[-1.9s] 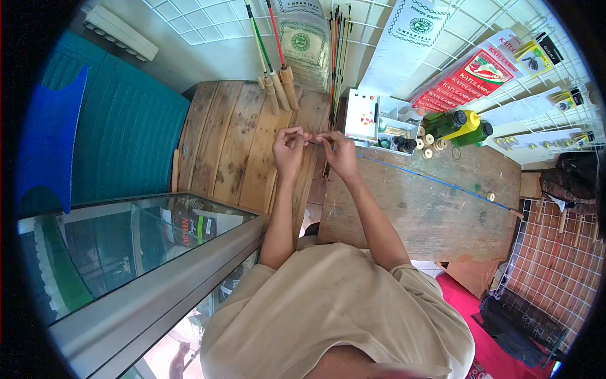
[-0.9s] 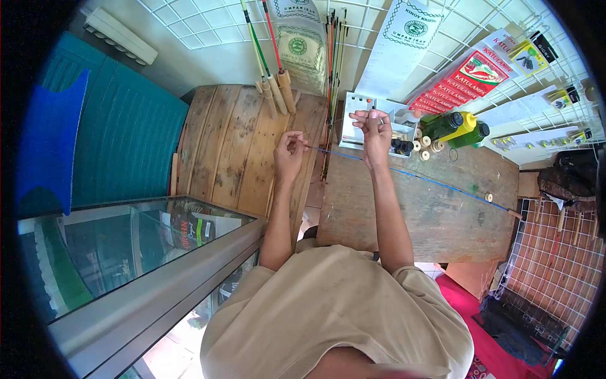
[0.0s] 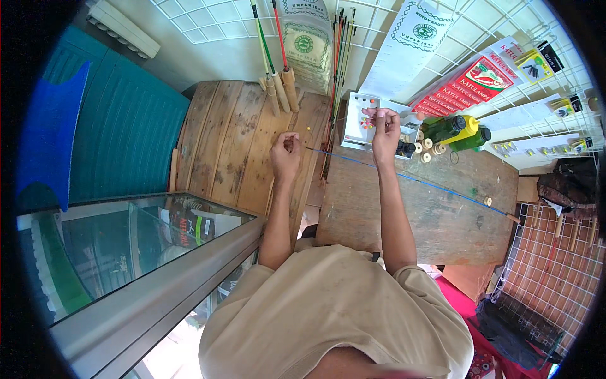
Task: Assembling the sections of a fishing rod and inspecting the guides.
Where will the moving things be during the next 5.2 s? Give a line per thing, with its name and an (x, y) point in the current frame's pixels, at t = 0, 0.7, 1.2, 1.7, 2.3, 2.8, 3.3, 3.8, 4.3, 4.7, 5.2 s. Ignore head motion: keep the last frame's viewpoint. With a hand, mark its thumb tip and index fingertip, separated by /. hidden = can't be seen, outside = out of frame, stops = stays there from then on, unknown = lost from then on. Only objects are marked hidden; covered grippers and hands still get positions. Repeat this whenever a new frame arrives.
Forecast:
small yellow bead: (309, 128) (298, 130) (319, 136) (320, 135) (307, 140) (297, 144) hidden hidden hidden hidden hidden
left hand: (297, 137)/(296, 135) (284, 140)/(281, 137) (310, 133)/(307, 119) (315, 138)/(315, 132) (311, 135)/(309, 134) (309, 141)/(307, 137) (291, 148)/(292, 144) (291, 147)/(294, 143) (296, 148)/(298, 144) stops
right hand: (381, 111)/(377, 111) (375, 112)/(371, 112) (330, 127)/(326, 127) (324, 127)/(320, 127) (318, 133)/(319, 130) (319, 140)/(319, 137) (319, 150)/(319, 145) (319, 150)/(319, 145) (318, 148)/(317, 144) (319, 147)/(322, 143) (315, 151)/(314, 144)

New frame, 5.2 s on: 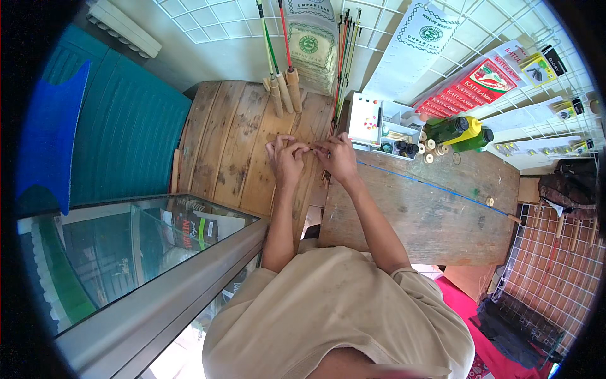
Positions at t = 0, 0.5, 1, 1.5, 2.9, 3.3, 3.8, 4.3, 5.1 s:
left hand: (300, 152)/(303, 147) (303, 152)/(305, 148) (310, 150)/(309, 144) (312, 149)/(311, 145) (373, 164)/(375, 157) (362, 162)/(363, 159) (356, 162)/(358, 159) (355, 164)/(358, 160) (357, 157)/(359, 153)
right hand: (318, 152)/(317, 145) (316, 153)/(314, 147) (323, 148)/(322, 145) (354, 147)/(354, 145) (382, 163)/(382, 162) (374, 165)/(374, 162) (367, 166)/(367, 162) (369, 165)/(369, 161) (374, 162)/(373, 157)

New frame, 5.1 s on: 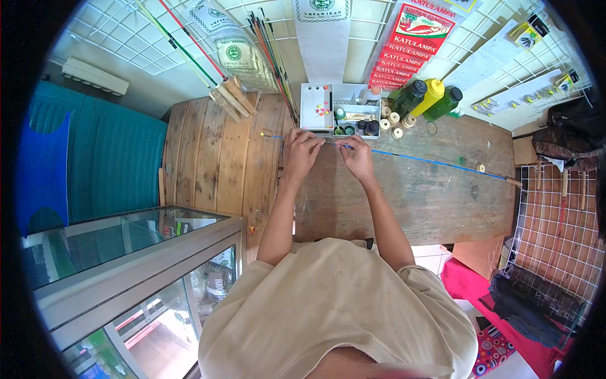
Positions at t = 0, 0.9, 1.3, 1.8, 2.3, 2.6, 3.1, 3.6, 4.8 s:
small yellow bead: (262, 135) (264, 145) (261, 146) (260, 147) (262, 142) (261, 140) (259, 137) (259, 135) (262, 144)
right hand: (340, 148)/(338, 143) (335, 151)/(334, 142) (335, 151)/(334, 145) (333, 151)/(332, 144) (339, 147)/(336, 137) (339, 146)/(336, 138) (339, 144)/(341, 140) (340, 144)/(335, 136) (364, 133)/(361, 134)

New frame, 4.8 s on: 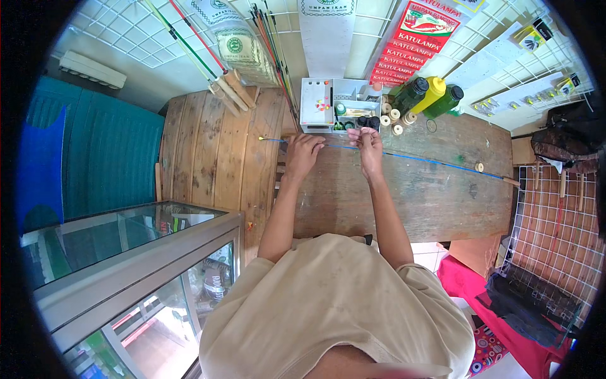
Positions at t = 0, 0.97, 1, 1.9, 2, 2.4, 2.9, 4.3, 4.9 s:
left hand: (321, 146)/(322, 140) (319, 146)/(321, 141) (319, 146)/(320, 141) (316, 145)/(319, 137) (315, 144)/(318, 137) (317, 142)/(318, 138) (318, 142)/(318, 137) (271, 136)/(269, 128) (273, 137)/(271, 127)
right hand: (364, 128)/(360, 129) (348, 134)/(351, 128) (347, 134)/(351, 129) (341, 137)/(341, 129) (339, 138)/(338, 130) (334, 139)/(331, 134) (329, 142)/(327, 140) (356, 134)/(355, 131) (286, 141)/(282, 131)

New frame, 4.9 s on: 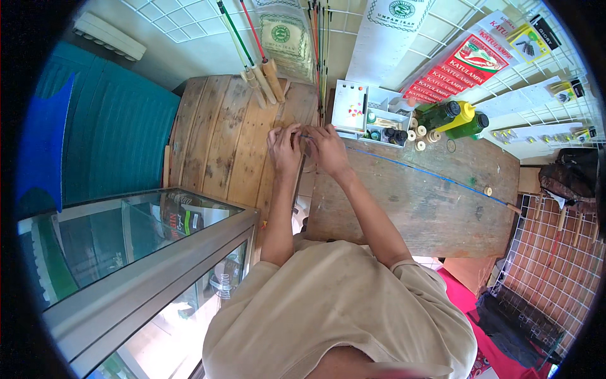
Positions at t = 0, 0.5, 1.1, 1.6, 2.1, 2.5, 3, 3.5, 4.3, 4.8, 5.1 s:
left hand: (297, 135)/(297, 125) (295, 134)/(296, 126) (301, 135)/(296, 121) (316, 137)/(317, 132) (334, 143)/(334, 137) (341, 148)/(339, 139) (346, 152)/(349, 144) (346, 151)/(348, 147) stops
right hand: (311, 141)/(308, 131) (316, 137)/(315, 133) (319, 137)/(319, 132) (357, 150)/(357, 139) (357, 156)/(359, 145) (354, 155)/(358, 145) (361, 155)/(360, 147) (355, 155)/(355, 147) (391, 136)/(392, 135) (365, 145)/(365, 139) (359, 147)/(358, 142)

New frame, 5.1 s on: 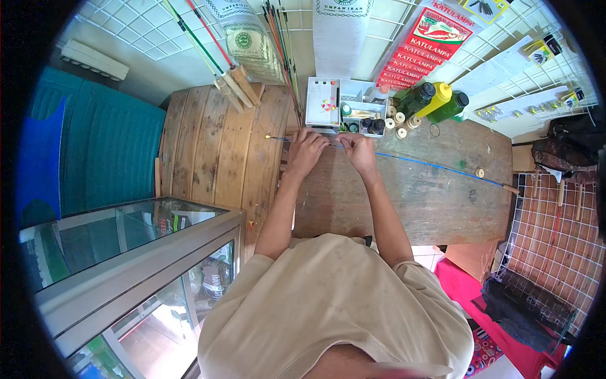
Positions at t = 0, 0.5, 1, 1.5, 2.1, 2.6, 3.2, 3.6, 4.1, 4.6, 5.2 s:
right hand: (341, 141)/(339, 136) (340, 147)/(333, 144) (337, 149)/(330, 146) (342, 142)/(337, 139) (352, 133)/(348, 128) (348, 138)/(344, 134) (347, 137)/(343, 133) (341, 140)/(338, 137) (336, 139)/(337, 138) (332, 140)/(335, 137) (337, 140)/(336, 134)

